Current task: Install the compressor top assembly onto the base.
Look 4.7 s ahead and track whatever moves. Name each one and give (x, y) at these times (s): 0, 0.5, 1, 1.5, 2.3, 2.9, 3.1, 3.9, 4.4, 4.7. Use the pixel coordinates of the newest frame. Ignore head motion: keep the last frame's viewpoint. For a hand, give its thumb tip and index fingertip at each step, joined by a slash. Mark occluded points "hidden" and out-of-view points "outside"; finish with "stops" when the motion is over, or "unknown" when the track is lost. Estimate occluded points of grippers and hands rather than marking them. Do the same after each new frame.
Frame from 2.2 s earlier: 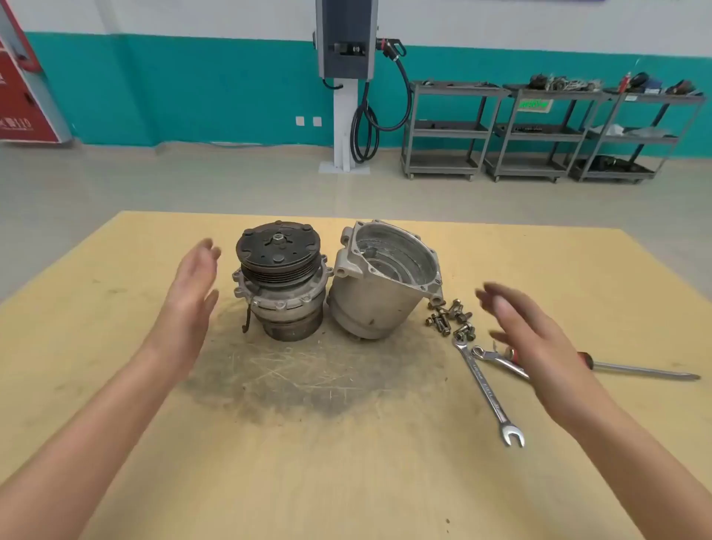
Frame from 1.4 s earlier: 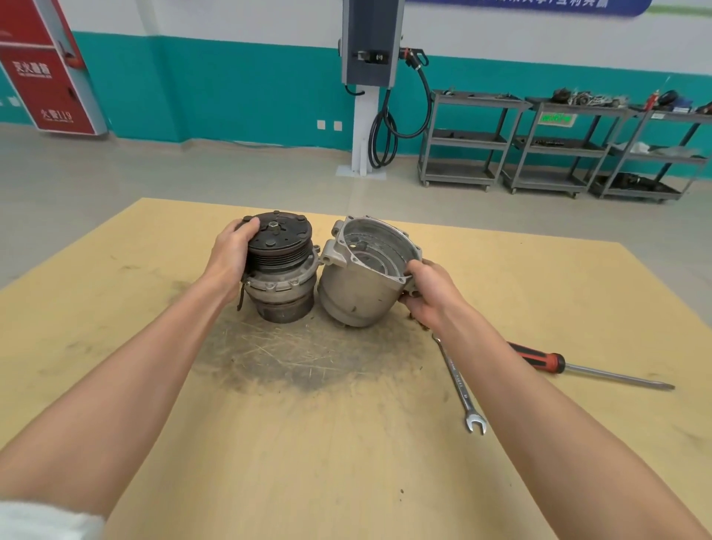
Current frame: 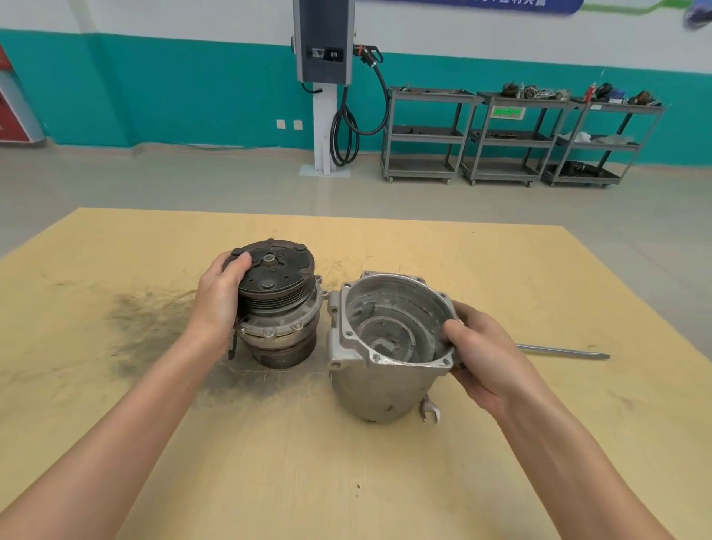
compressor top assembly with black pulley: (277, 302) (270, 296) (270, 296) (270, 296) (270, 296) (270, 296) (270, 296) (273, 308) (263, 297) (219, 300)
hollow silver compressor base housing: (389, 347) (370, 351) (375, 355) (392, 354) (383, 359) (379, 357) (379, 357) (357, 354) (348, 339) (334, 326)
left hand: (246, 253)/(260, 253) (353, 376)/(350, 297) (334, 359)/(353, 324) (432, 413)/(408, 335) (326, 336)/(355, 300) (261, 335)/(277, 345) (246, 341)/(256, 349) (292, 312)/(310, 239) (275, 281)/(277, 219) (236, 299)/(255, 231)
right hand: (438, 338)/(416, 311) (400, 302)/(413, 274) (442, 310)/(419, 298) (476, 351)/(444, 355) (486, 369)/(468, 353) (472, 345)/(457, 321) (403, 379)/(395, 321) (361, 368)/(381, 382) (346, 350)/(367, 364) (324, 335)/(354, 348)

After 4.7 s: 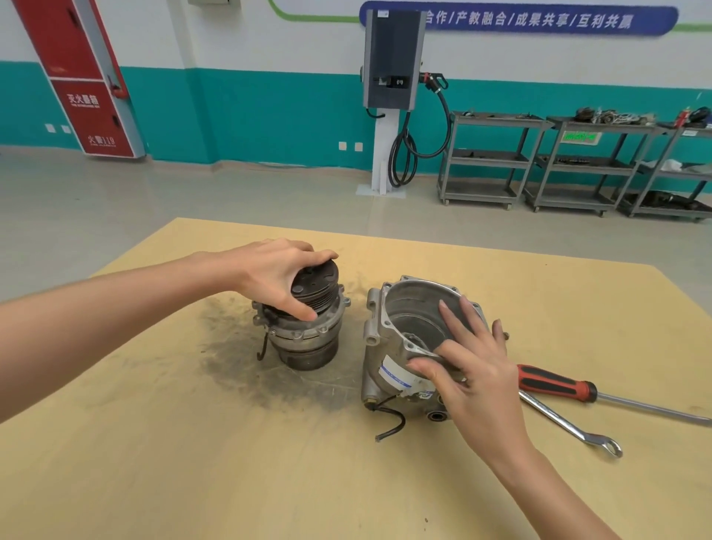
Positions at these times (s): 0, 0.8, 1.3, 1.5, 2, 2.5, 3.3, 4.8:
compressor top assembly with black pulley: (303, 313) (300, 315) (297, 315) (297, 315) (302, 314) (305, 313) (306, 310) (463, 266)
hollow silver compressor base housing: (414, 351) (412, 365) stops
left hand: (318, 313)/(336, 251) (295, 349)/(265, 286) (293, 341)/(274, 293) (295, 340)/(274, 294) (319, 339)/(271, 297) (295, 347)/(290, 288) (305, 352)/(303, 292) (465, 306)/(461, 229)
right hand: (406, 359)/(430, 375) (266, 318)/(255, 246) (268, 306)/(263, 259) (268, 304)/(263, 257) (284, 308)/(261, 266) (267, 307)/(282, 248) (277, 299)/(277, 253) (473, 233)/(422, 171)

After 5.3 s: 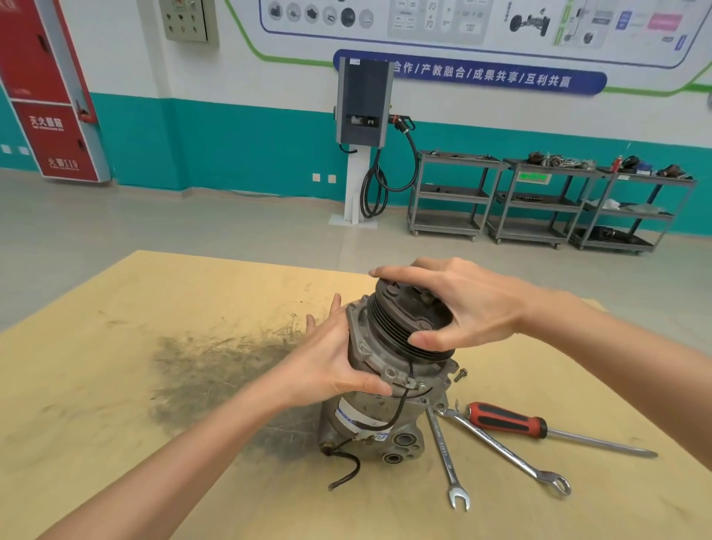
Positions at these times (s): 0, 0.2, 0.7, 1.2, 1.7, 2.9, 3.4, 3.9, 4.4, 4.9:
compressor top assembly with black pulley: (403, 340) (402, 342) (394, 349) (393, 351) (397, 344) (390, 349) stops
left hand: (404, 391)/(396, 297) (399, 393)/(394, 304) (384, 387)/(377, 302) (378, 386)/(339, 302) (369, 376)/(353, 311) (359, 354)/(354, 316) (359, 358)/(351, 311) (358, 363)/(349, 314) (358, 353)/(348, 315) (356, 349)/(350, 314)
right hand: (404, 331)/(369, 264) (399, 334)/(364, 267) (392, 339)/(358, 274) (388, 346)/(359, 281) (405, 363)/(399, 253) (395, 363)/(354, 292) (387, 359)/(357, 287) (388, 357)/(355, 288) (384, 355)/(355, 286) (383, 355)/(356, 285)

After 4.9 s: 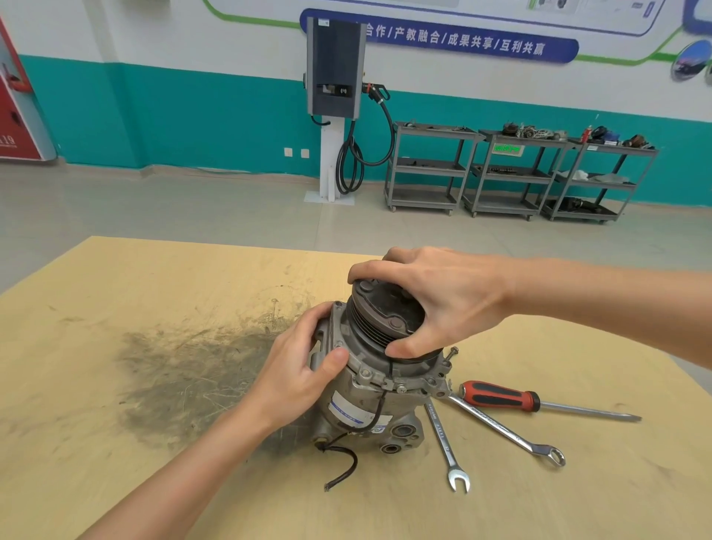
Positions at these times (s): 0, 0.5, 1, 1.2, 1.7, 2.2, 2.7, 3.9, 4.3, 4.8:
compressor top assembly with black pulley: (386, 337) (396, 333) (395, 333) (394, 333) (392, 332) (391, 332) (391, 332) (397, 330) (373, 326) (310, 333)
hollow silver compressor base housing: (367, 414) (369, 415) (373, 416) (373, 417) (373, 417) (372, 416) (371, 416) (374, 418) (367, 417) (338, 416)
left hand: (349, 340)/(337, 300) (349, 347)/(337, 300) (347, 346)/(336, 301) (348, 346)/(337, 300) (347, 345)/(333, 298) (346, 343)/(337, 300) (343, 339)/(335, 300) (436, 325)/(392, 229) (399, 297)/(386, 255) (301, 292)/(306, 268)
right hand: (379, 345)/(345, 269) (430, 338)/(414, 246) (457, 309)/(424, 283) (465, 310)/(422, 287) (460, 327)/(414, 306) (445, 335)/(418, 312) (453, 331)/(418, 318) (451, 331)/(416, 309) (434, 321)/(404, 300) (362, 315)/(357, 293)

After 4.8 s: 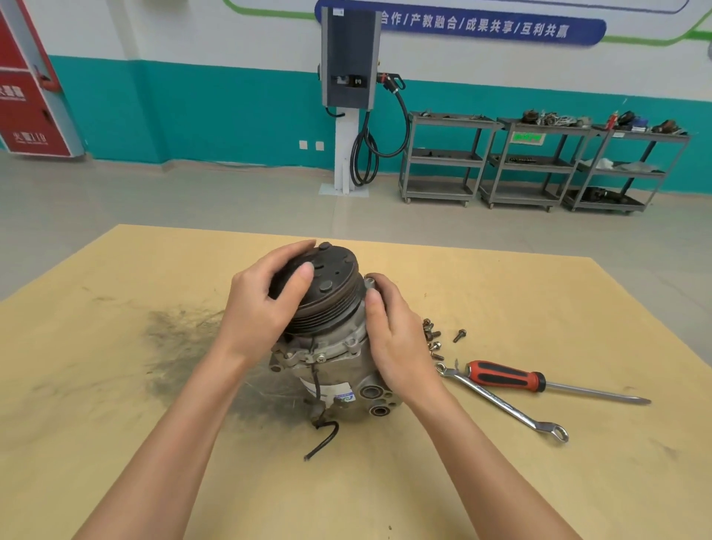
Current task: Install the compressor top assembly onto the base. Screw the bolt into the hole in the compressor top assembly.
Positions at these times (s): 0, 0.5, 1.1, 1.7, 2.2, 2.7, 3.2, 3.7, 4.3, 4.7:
hollow silver compressor base housing: (347, 382) (352, 378) (344, 368) (346, 370) (340, 368) stops
small steel bolt: hidden hidden hidden hidden (431, 343) (385, 285) (376, 288) stops
left hand: (312, 266)/(318, 245) (317, 271)/(305, 241) (318, 279)/(278, 241) (309, 265)/(315, 243) (303, 265)/(316, 242) stops
right hand: (370, 289)/(367, 272) (377, 282)/(362, 268) (350, 251)/(330, 254) (430, 334)/(415, 322) (433, 342)/(431, 333) (386, 291)/(390, 281) (381, 292)/(378, 286) (374, 286)/(371, 282) (376, 295)/(367, 281) (370, 296)/(365, 282)

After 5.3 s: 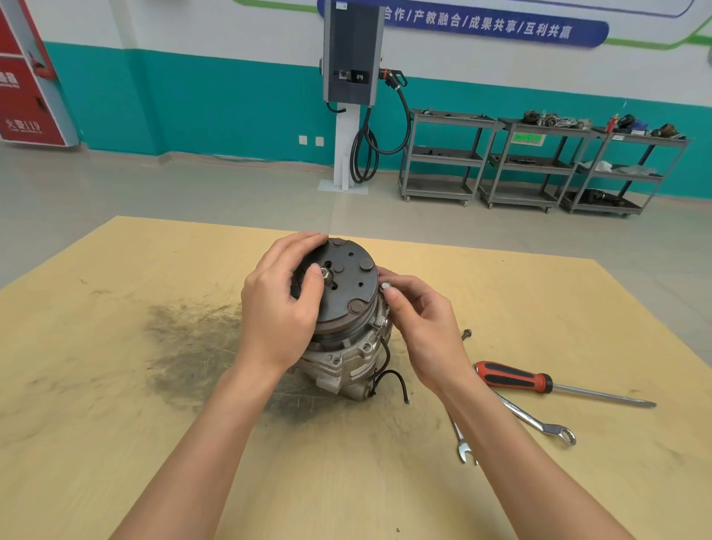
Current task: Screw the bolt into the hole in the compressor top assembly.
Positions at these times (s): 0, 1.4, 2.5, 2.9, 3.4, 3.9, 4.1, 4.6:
left hand: (312, 263)/(325, 238) (357, 320)/(289, 267) (344, 325)/(295, 269) (341, 326)/(295, 266) (346, 373)/(280, 290) (311, 341)/(274, 290) (305, 340)/(271, 292) (277, 326)/(273, 300)
right hand: (383, 290)/(372, 281) (339, 339)/(373, 274) (333, 371)/(379, 277) (331, 366)/(376, 274) (382, 292)/(377, 283) (381, 289)/(376, 279) (385, 287)/(385, 285) (384, 295)/(375, 287)

